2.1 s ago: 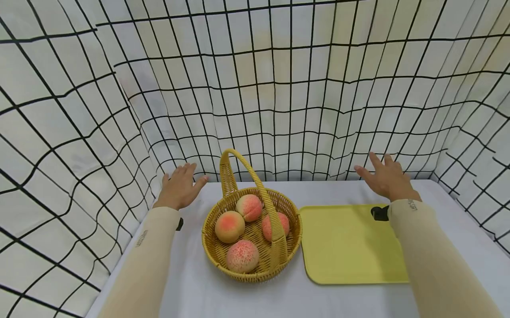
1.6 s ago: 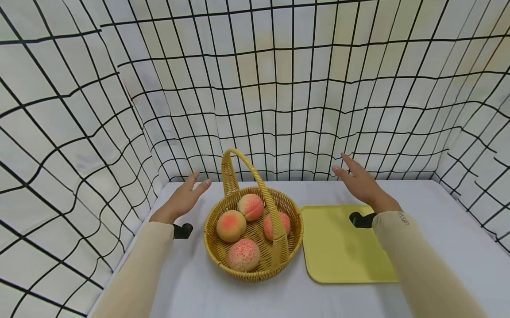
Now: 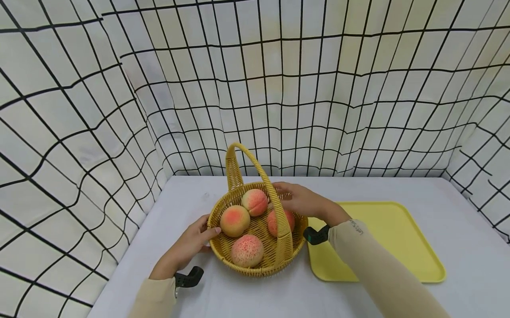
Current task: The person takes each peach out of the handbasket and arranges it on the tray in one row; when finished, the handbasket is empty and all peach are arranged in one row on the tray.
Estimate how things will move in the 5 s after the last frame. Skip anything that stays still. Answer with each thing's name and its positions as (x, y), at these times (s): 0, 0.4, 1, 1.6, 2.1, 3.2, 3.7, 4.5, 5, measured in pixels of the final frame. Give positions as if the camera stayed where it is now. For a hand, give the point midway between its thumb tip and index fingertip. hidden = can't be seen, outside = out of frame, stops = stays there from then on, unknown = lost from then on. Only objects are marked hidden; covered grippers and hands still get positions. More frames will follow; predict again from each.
pink-red speckled peach: (281, 223) (281, 223) (279, 224) (276, 226) (274, 227) (273, 221) (283, 212) (304, 203) (321, 200)
right hand: (259, 192) (257, 205) (257, 213) (257, 225) (258, 225) (260, 220) (266, 208) (291, 198) (308, 195)

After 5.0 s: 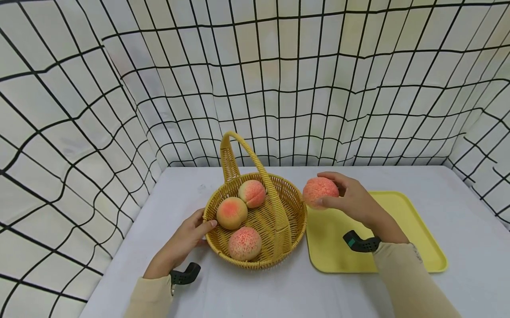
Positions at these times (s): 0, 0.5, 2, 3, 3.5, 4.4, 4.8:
pink-red speckled peach: (320, 193) (326, 199) (322, 214) stops
right hand: (307, 188) (314, 193) (308, 209) stops

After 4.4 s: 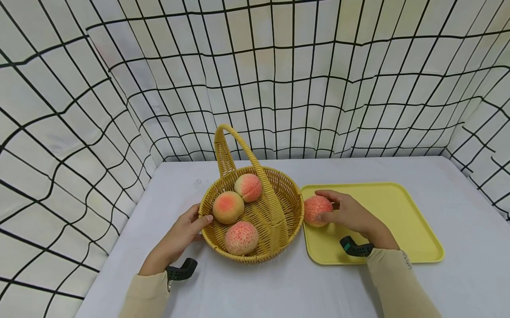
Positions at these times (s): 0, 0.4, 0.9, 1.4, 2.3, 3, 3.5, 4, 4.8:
right hand: (305, 204) (305, 205) (305, 205) (305, 204) (308, 200) (309, 188) (293, 172) (259, 165) (237, 174)

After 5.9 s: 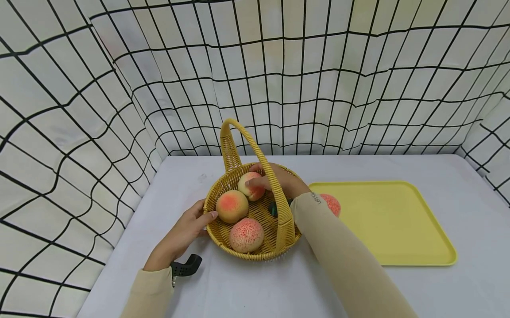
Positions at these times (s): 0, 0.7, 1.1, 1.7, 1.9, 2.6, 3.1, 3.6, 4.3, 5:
cream and pink peach: (252, 186) (254, 188) (258, 189) (261, 185) (263, 184) (284, 177) (305, 178) (330, 182) (353, 190) (358, 193)
right hand: (237, 179) (240, 185) (244, 185) (248, 182) (250, 180) (270, 170) (292, 171) (318, 174) (340, 181) (345, 185)

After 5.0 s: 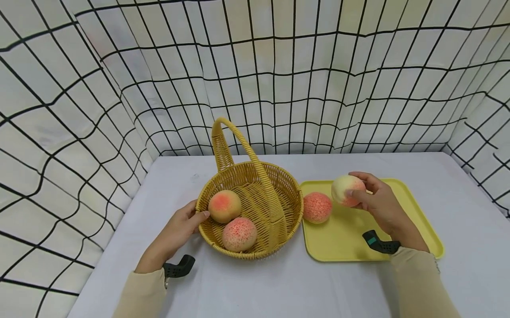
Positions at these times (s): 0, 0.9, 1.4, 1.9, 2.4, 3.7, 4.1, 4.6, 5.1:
cream and pink peach: (348, 191) (348, 197) (347, 200) stops
right hand: (336, 183) (334, 190) (333, 194) stops

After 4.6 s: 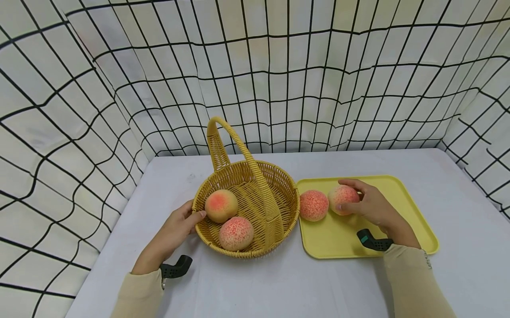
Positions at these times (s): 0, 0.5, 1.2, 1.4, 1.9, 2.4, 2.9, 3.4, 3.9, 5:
right hand: (328, 193) (327, 193) (327, 193) (326, 193) (326, 193) (327, 192) (330, 185) (332, 181) (333, 180) (288, 166)

